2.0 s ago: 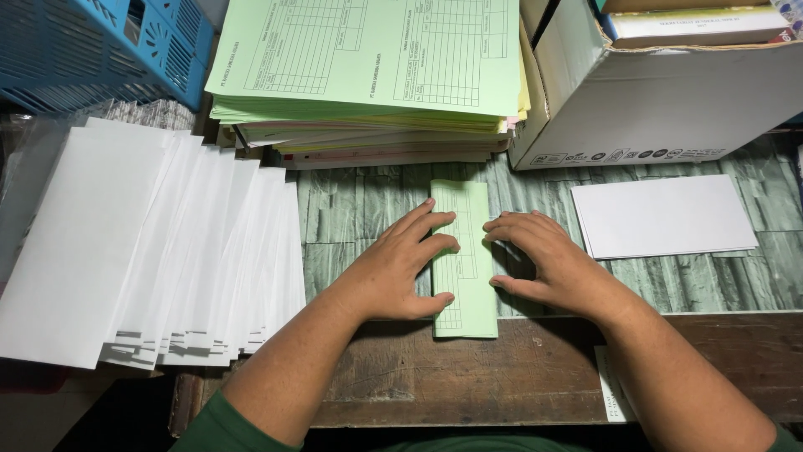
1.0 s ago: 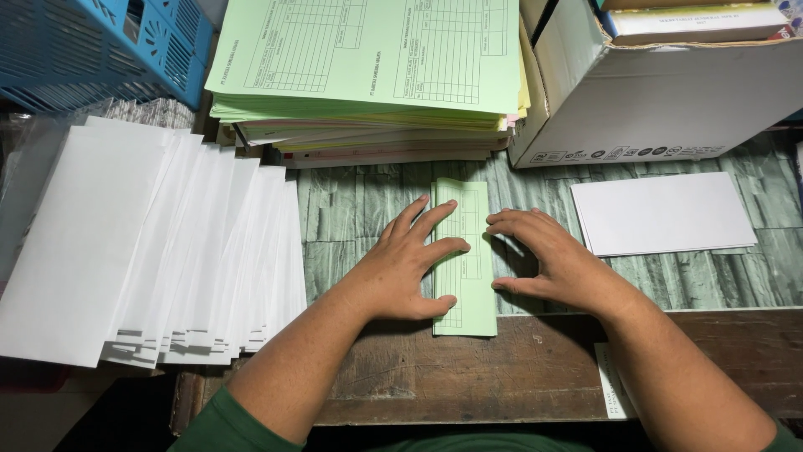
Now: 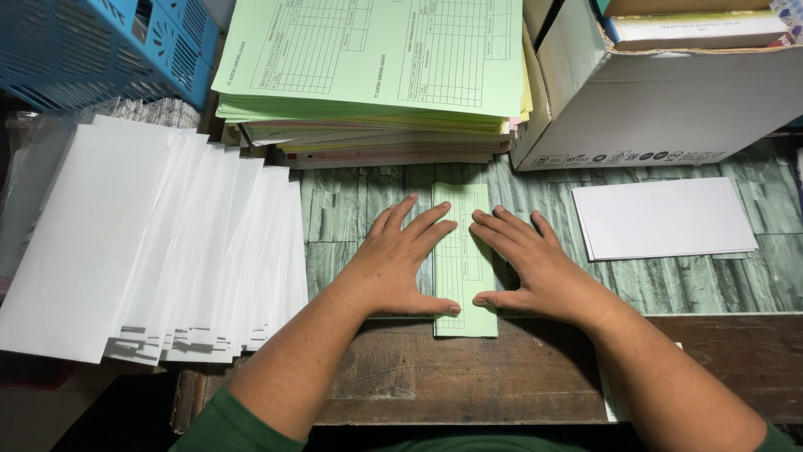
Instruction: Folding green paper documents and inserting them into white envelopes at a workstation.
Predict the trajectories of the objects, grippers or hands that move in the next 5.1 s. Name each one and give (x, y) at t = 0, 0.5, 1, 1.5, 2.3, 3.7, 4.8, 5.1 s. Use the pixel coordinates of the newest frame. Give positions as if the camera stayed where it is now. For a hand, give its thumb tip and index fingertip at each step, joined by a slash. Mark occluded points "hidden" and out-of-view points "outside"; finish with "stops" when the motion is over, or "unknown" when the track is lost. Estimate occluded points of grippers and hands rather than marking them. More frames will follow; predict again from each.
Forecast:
green printed paper form: (464, 260) (473, 270) (489, 280) (491, 275) (478, 278) (463, 358) stops
white envelope: (665, 218) (665, 218) (665, 218) (667, 223) (662, 181) (470, 214) (483, 226) (472, 225)
left hand: (454, 312)/(453, 230) (461, 354)/(444, 271) (472, 336)/(465, 280) (479, 290)/(475, 245) (481, 284)/(478, 217) (427, 227)/(395, 177) (454, 291)/(405, 183) (444, 275)/(390, 172)
right hand: (471, 304)/(469, 229) (471, 304)/(471, 230) (482, 297)/(471, 239) (646, 276)/(612, 215) (714, 200)/(705, 160) (512, 246)/(520, 203) (503, 249)/(520, 219) (500, 260)/(523, 204)

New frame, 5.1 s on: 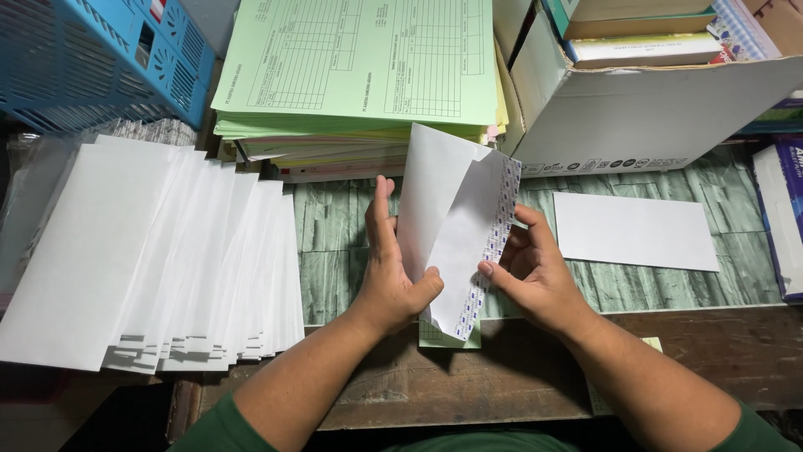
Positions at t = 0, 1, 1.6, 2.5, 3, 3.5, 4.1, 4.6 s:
green printed paper form: (442, 336) (442, 336) (460, 313) (481, 287) (514, 270) (521, 282) (531, 290) (534, 289)
white envelope: (457, 230) (476, 240) (478, 251) (390, 251) stops
left hand: (431, 277)/(378, 182) (455, 277)/(399, 187) (475, 305)/(428, 198) (404, 262)/(363, 186) (406, 262)/(368, 189) stops
right hand: (483, 262)/(502, 209) (459, 321)/(456, 301) (461, 339)/(470, 313) (463, 296)/(497, 296) (502, 296)/(492, 252) (505, 287)/(529, 225) (517, 305)/(533, 215) (520, 305)/(531, 214)

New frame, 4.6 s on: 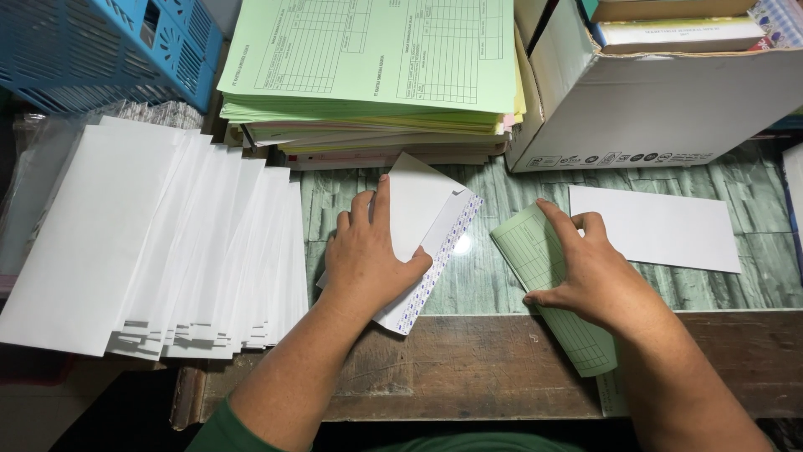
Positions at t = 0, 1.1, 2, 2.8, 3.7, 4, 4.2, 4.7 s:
green printed paper form: (555, 286) (543, 253) (505, 235) (508, 243) (518, 235) stops
white envelope: (403, 244) (439, 243) (437, 236) (443, 229) (444, 209) (445, 208) (446, 209) (452, 214)
left hand: (418, 255)/(381, 181) (444, 240)/(386, 183) (453, 244)/(385, 186) (462, 259)/(385, 178) (464, 264)/(380, 174) (465, 265)/(383, 176) (467, 265)/(383, 177) (472, 269)/(390, 182)
right hand: (532, 301)/(547, 207) (535, 291)/(540, 285) (495, 264)/(492, 263) (538, 229)/(573, 184) (523, 238)/(542, 208) (513, 244)/(523, 217) (517, 241)/(531, 218) (515, 242)/(531, 222)

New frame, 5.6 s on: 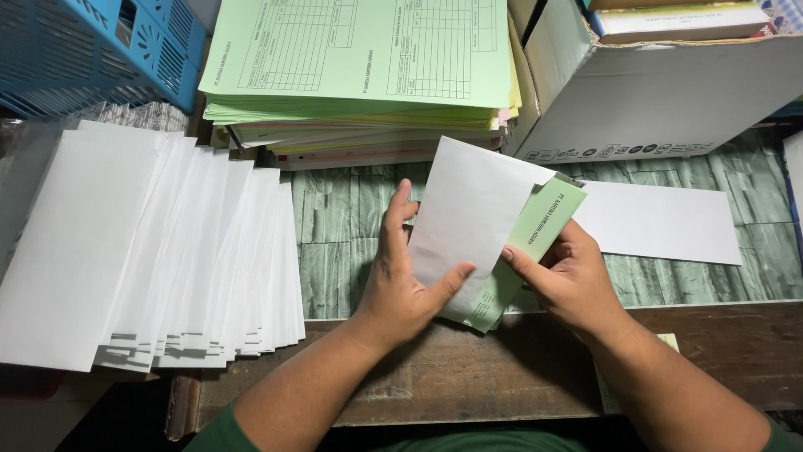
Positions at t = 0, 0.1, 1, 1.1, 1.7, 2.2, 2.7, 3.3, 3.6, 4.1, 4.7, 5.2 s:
white envelope: (474, 230) (466, 239) (471, 247) (471, 248) (445, 224) (467, 220) (505, 249) (475, 279) (207, 175) (69, 243) (68, 235) (68, 235)
green printed paper form: (361, 43) (361, 43) (361, 43) (361, 43) (361, 43) (361, 43) (361, 43) (361, 43) (361, 43) (361, 43) (367, 34) (374, 25)
left hand: (471, 270)/(402, 187) (446, 246)/(429, 196) (453, 257)/(443, 209) (455, 260)/(441, 208) (436, 234)/(416, 211) (448, 248)/(440, 229) (359, 198)/(443, 210) (485, 356)/(452, 229) (253, 281)/(137, 198) (154, 219)/(65, 201) (364, 110)/(370, 98) (341, 96)/(354, 80)
right hand: (508, 250)/(515, 222) (505, 244)/(506, 216) (497, 257)/(491, 221) (495, 256)/(490, 222) (498, 248)/(501, 230) (520, 237)/(544, 182) (547, 246)/(543, 260) (497, 315)/(515, 292) (506, 296)/(522, 265) (471, 294)/(452, 258) (472, 262)/(464, 249) (469, 261)/(463, 250)

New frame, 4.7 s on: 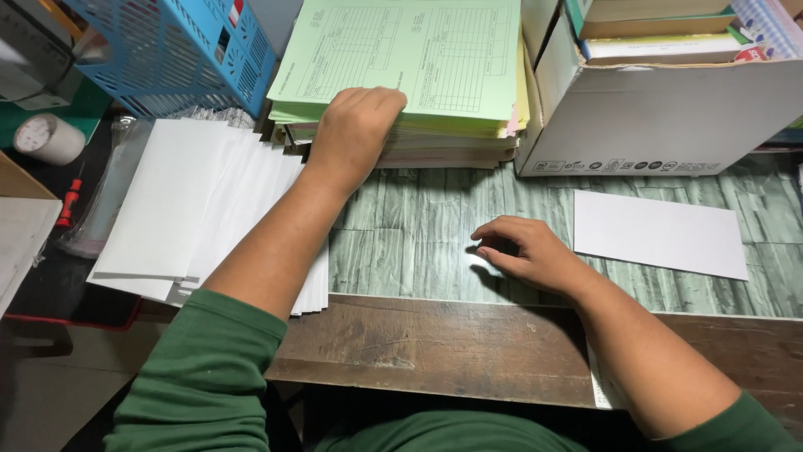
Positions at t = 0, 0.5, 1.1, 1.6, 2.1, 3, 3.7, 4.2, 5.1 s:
green printed paper form: (399, 53) (401, 45) (389, 48) (359, 133) (435, 224) (479, 265) (459, 226) (438, 226) (437, 229)
left hand: (395, 116)/(401, 106) (378, 102)/(388, 89) (394, 99)/(392, 96) (353, 236)/(343, 246) (391, 294)/(388, 298) (488, 387)/(481, 386) (445, 276)/(455, 227) (445, 277)/(456, 221) (466, 281)/(466, 218)
right hand: (479, 250)/(473, 239) (476, 249)/(472, 240) (478, 248)/(469, 239) (488, 252)/(479, 202) (565, 205)/(496, 195) (545, 235)/(583, 173) (522, 235)/(515, 218) (487, 261)/(476, 248) (480, 278)/(479, 228)

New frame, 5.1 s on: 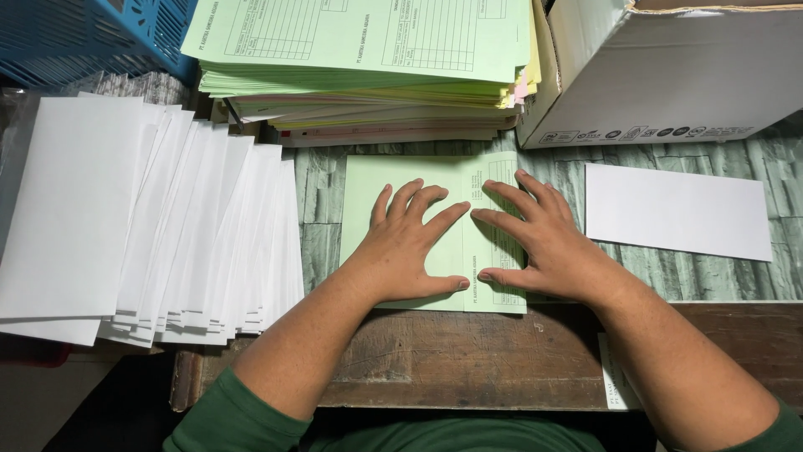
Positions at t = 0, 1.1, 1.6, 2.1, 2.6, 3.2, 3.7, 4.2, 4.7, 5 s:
green printed paper form: (434, 232) (429, 250) (430, 249) (429, 249) (429, 249) (428, 251) (428, 251) (429, 252) (477, 226) (448, 218)
left hand: (467, 285)/(464, 207) (461, 305)/(458, 222) (473, 306)/(462, 204) (470, 307)/(462, 203) (473, 308)/(460, 204) (468, 310)/(461, 201) (467, 309)/(458, 208) (470, 311)/(457, 188) (416, 288)/(310, 161) (394, 360)/(342, 209)
right hand: (482, 277)/(479, 216) (479, 306)/(471, 229) (479, 307)/(472, 229) (476, 308)/(472, 227) (476, 267)/(480, 199) (520, 391)/(501, 295) (485, 284)/(499, 210) (490, 232)/(547, 154) (551, 235)/(565, 229) (527, 246)/(517, 238)

